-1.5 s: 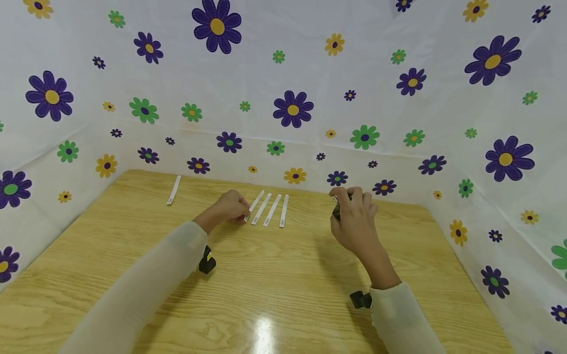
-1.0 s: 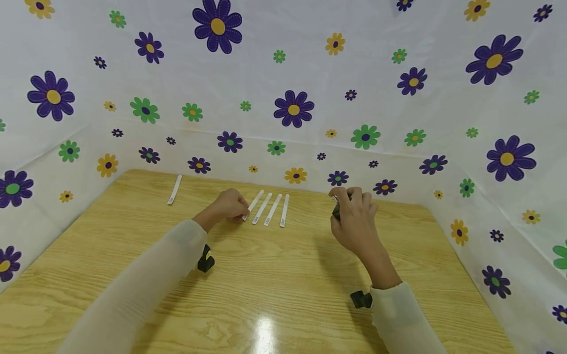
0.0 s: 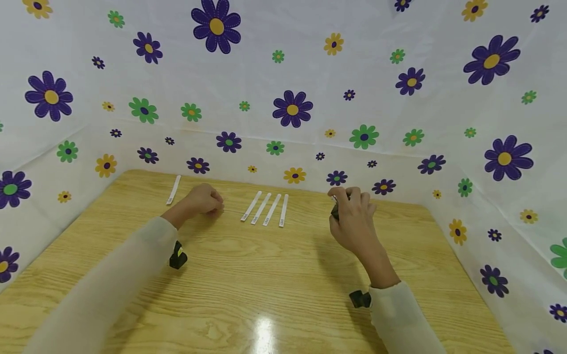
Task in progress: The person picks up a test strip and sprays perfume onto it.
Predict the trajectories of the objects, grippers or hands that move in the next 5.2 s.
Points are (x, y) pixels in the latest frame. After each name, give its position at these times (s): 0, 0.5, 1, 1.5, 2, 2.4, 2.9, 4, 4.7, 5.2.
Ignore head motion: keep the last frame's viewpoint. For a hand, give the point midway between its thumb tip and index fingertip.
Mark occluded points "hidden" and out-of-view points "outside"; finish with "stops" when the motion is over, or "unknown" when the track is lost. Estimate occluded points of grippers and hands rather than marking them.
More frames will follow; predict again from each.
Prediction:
white paper test strip: (174, 190) (174, 190) (174, 190) (174, 190) (175, 188) (174, 186) (176, 190) (202, 186) (226, 191) (246, 199)
left hand: (226, 206) (197, 202) (177, 198) (175, 195) (177, 197) (176, 196) (177, 197) (202, 193) (225, 198) (243, 205)

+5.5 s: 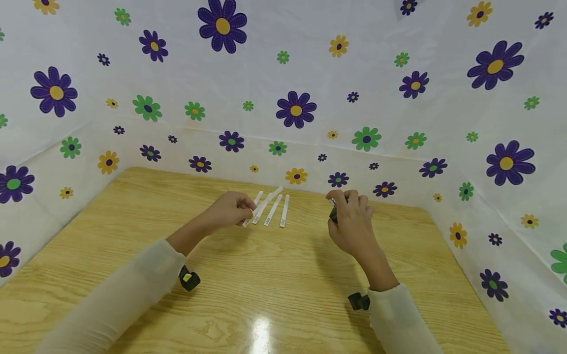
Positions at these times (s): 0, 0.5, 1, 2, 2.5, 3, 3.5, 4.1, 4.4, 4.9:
white paper test strip: (263, 206) (280, 213) (298, 218) (302, 217) (303, 217) stops
left hand: (257, 211) (273, 220) (290, 224) (294, 224) (295, 224) (297, 227) stops

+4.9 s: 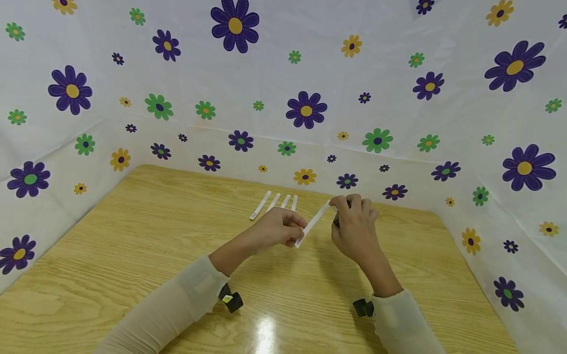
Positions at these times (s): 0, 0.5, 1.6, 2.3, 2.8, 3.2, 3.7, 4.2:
white paper test strip: (313, 222) (313, 222) (293, 207) (261, 199) (247, 199) stops
left hand: (306, 230) (305, 229) (287, 215) (258, 205) (246, 203) stops
right hand: (335, 211) (335, 211) (337, 209) (324, 213) (322, 206) stops

